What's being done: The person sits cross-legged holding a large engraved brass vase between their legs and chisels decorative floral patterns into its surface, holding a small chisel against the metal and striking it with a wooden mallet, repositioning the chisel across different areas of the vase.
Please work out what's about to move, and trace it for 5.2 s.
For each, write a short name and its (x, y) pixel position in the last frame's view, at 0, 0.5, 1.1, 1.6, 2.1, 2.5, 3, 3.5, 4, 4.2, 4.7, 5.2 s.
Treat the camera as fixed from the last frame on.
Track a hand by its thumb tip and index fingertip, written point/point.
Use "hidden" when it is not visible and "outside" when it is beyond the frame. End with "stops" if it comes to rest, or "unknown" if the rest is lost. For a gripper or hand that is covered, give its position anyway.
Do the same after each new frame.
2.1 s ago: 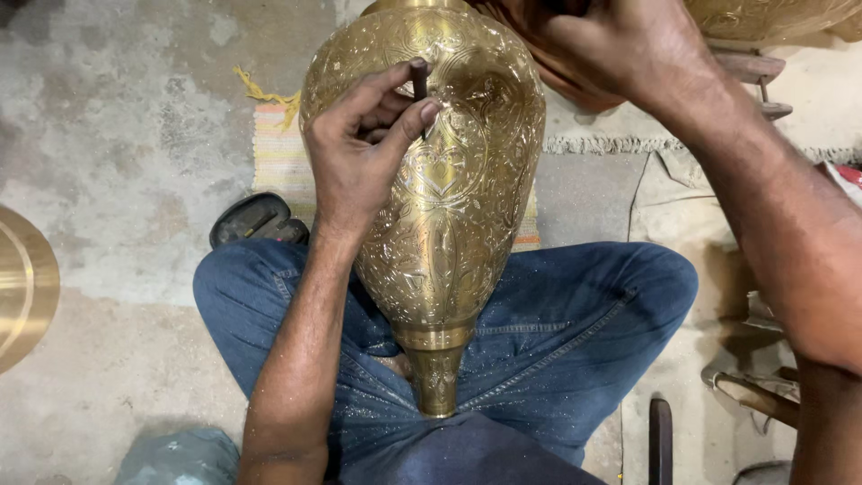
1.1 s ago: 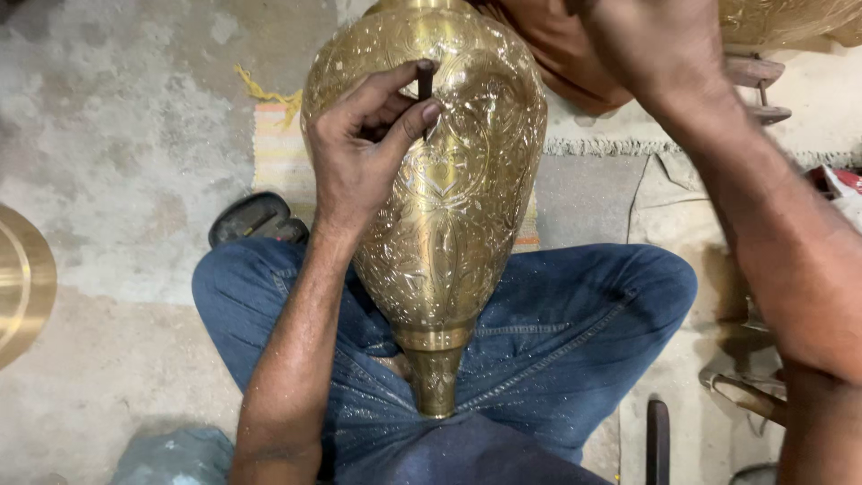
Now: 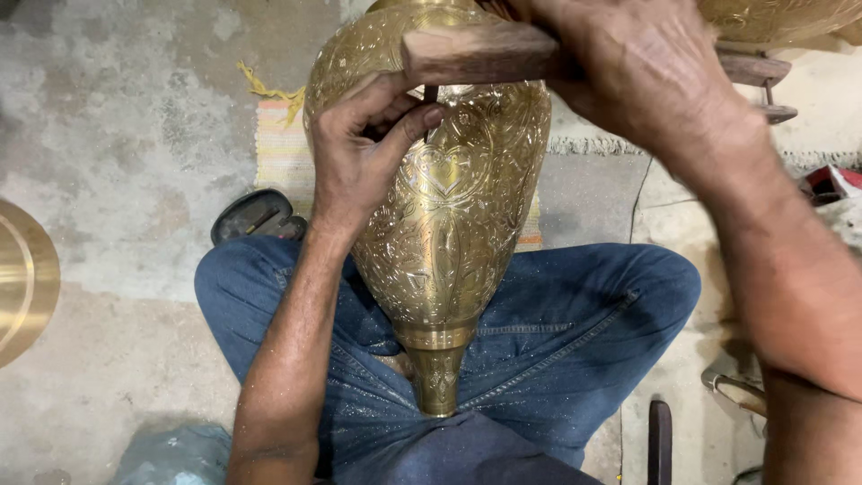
small dark metal chisel: (430, 100) (403, 99) (431, 111) (427, 110) (431, 110) (433, 109) (434, 108) (438, 107) (440, 108) (441, 104) (432, 113) (437, 111)
wooden bar mallet: (545, 53) (543, 64) (522, 81) (544, 61) (564, 43) (526, 78) (531, 78) (589, 49) (536, 60) (545, 56) (526, 65) (555, 70)
left hand: (433, 112)/(426, 80) (403, 115)/(396, 86) (430, 134)/(430, 96) (428, 129)/(419, 98) (431, 129)/(425, 94) (434, 132)/(427, 103) (434, 128)/(428, 102) (439, 130)/(435, 94) (439, 130)/(436, 100) (442, 128)/(439, 88) (435, 134)/(427, 97) (434, 134)/(432, 103)
right hand: (547, 52)/(550, 21) (535, 65)/(547, 33) (522, 95)/(526, 52) (546, 75)/(564, 19) (531, 87)/(545, 59) (529, 93)/(544, 71) (534, 90)/(552, 59) (545, 69)/(556, 57) (540, 74)/(554, 47) (528, 78)/(553, 42) (536, 80)/(547, 42) (545, 78)/(562, 71)

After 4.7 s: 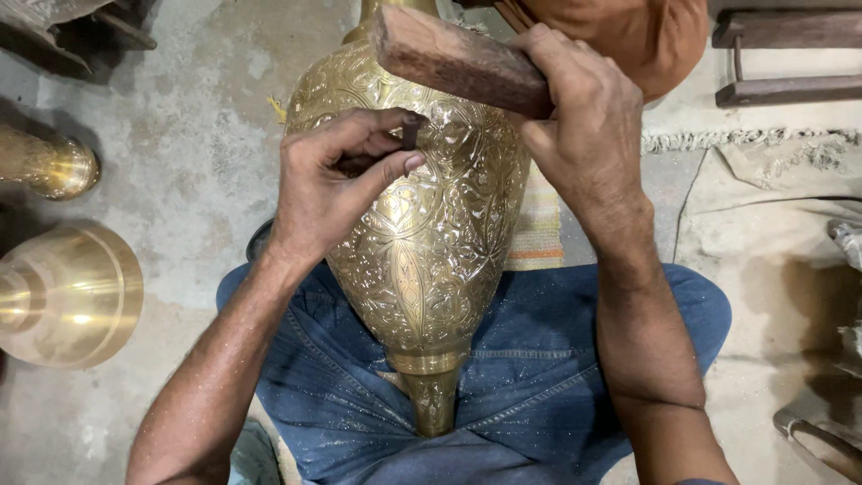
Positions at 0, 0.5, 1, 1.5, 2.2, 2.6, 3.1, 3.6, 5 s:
small dark metal chisel: (409, 137) (416, 134) (419, 131) (422, 128) (393, 114) (411, 126) (418, 126) (420, 123) (425, 122)
wooden bar mallet: (505, 77) (531, 79) (529, 72) (542, 68) (507, 72) (530, 94) (550, 71) (538, 72) (561, 56)
left hand: (414, 158)/(403, 122) (416, 157)/(410, 127) (417, 159)/(411, 128) (421, 156)/(418, 118) (404, 140)/(397, 117) (411, 146)/(414, 110) (417, 151)/(416, 112) (417, 149)/(415, 123) (418, 149)/(422, 116)
right hand: (522, 89)/(522, 50) (522, 89)/(539, 80) (505, 98)/(523, 79) (512, 94)/(531, 68) (536, 98)/(537, 70) (535, 114)/(544, 79) (563, 91)/(578, 55) (514, 104)/(537, 93) (525, 90)/(538, 71)

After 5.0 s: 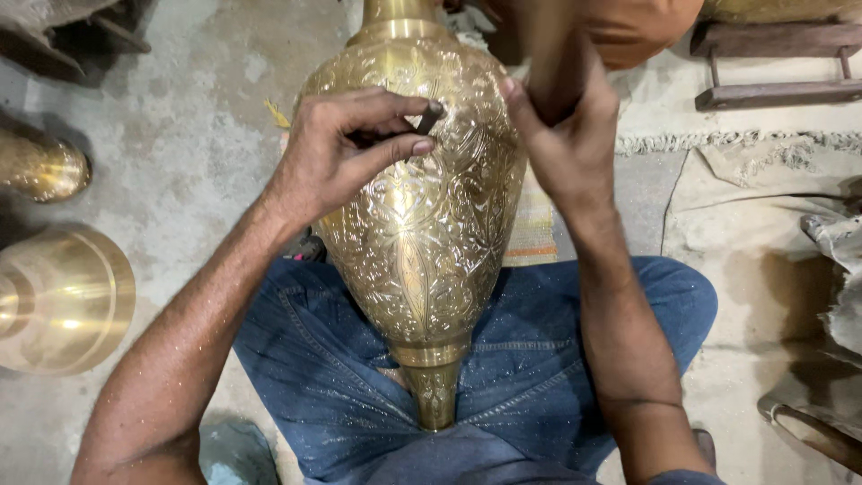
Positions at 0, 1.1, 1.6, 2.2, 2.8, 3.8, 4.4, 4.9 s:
wooden bar mallet: (555, 61) (510, 105) (515, 94) (524, 91) (505, 93) (538, 77) (528, 91) (498, 102)
right hand: (521, 92)/(534, 74) (527, 108)/(538, 89) (532, 99)/(532, 95) (518, 99)/(530, 80) (529, 103)/(530, 67) (520, 97)/(545, 81) (527, 102)/(543, 95) (526, 103)/(541, 87)

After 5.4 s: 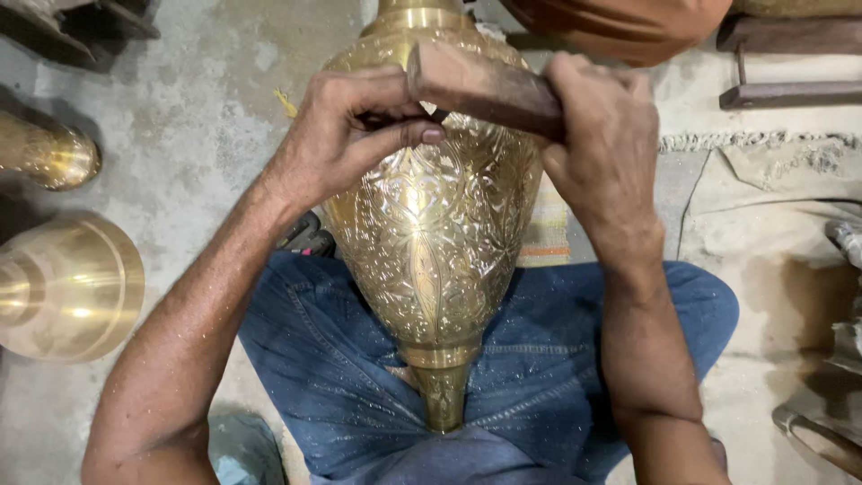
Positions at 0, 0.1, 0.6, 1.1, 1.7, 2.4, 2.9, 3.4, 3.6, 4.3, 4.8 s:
small dark metal chisel: (438, 116) (445, 110) (447, 111) (449, 111) (450, 114) (454, 119) (462, 126) (490, 149) (512, 160) (479, 137) (310, 244)
wooden bar mallet: (519, 98) (565, 71) (600, 59) (570, 67) (604, 63) (610, 62) (600, 72) (592, 144) (612, 150) (595, 118) (551, 69)
left hand: (435, 140)/(439, 104) (433, 139)/(439, 105) (437, 138)/(450, 101) (436, 139)/(443, 109) (434, 141)/(448, 109) (439, 144)/(458, 108) (442, 151)/(469, 114) (467, 173)/(501, 142) (484, 186)/(519, 154) (471, 141)/(501, 112) (314, 238)/(305, 220)
right hand: (546, 95)/(567, 65) (548, 92)/(561, 80) (557, 94)/(572, 68) (554, 87)/(569, 82) (546, 78)/(563, 64) (564, 77)/(575, 79) (560, 77)/(575, 65) (597, 79)/(615, 80) (616, 87)/(651, 78) (584, 82)/(616, 62) (569, 105)/(574, 53)

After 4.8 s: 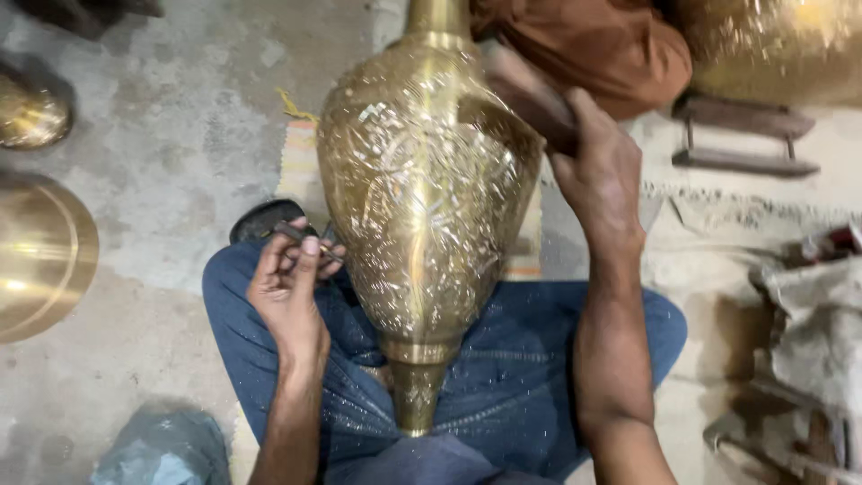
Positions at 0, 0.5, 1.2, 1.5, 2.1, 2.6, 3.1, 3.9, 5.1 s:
small dark metal chisel: (304, 240) (427, 166) (440, 160) (436, 158) (435, 159) (433, 163) (421, 154) (429, 168) (430, 173)
wooden bar mallet: (550, 110) (547, 131) (550, 121) (585, 96) (549, 131) (556, 142) (542, 118) (533, 122) (542, 146)
left hand: (310, 234)/(301, 215) (430, 183)/(420, 147) (442, 181)/(435, 148) (440, 176)/(435, 142) (440, 176)/(436, 144) (435, 175)/(428, 143) (429, 175)/(420, 144) (430, 192)/(422, 161) (431, 189)/(421, 171)
right hand: (560, 144)/(572, 101) (562, 153)/(576, 125) (567, 132)/(577, 103) (588, 99)/(602, 79) (561, 134)/(573, 98) (550, 139)/(558, 100) (543, 127)/(556, 102) (541, 139)/(555, 98) (536, 149)/(556, 118)

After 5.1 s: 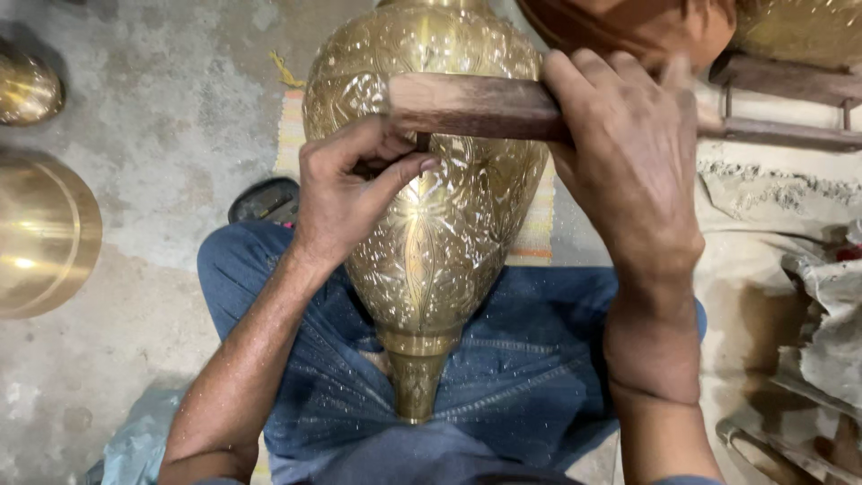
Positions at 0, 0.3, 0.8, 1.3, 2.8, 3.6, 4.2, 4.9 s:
wooden bar mallet: (545, 109) (536, 98) (537, 98) (559, 108) (554, 100) (542, 78) (555, 102) (552, 98)
left hand: (425, 161)/(413, 141) (424, 162)/(414, 132) (424, 162)/(416, 130) (426, 159)/(418, 130) (426, 156)/(424, 120) stops
right hand: (539, 113)/(561, 75) (543, 108)/(564, 76) (546, 106)/(564, 88) (562, 106)/(577, 84) (544, 95)/(569, 56) (540, 98)/(559, 63) (543, 94)/(565, 69) (545, 101)/(564, 77)

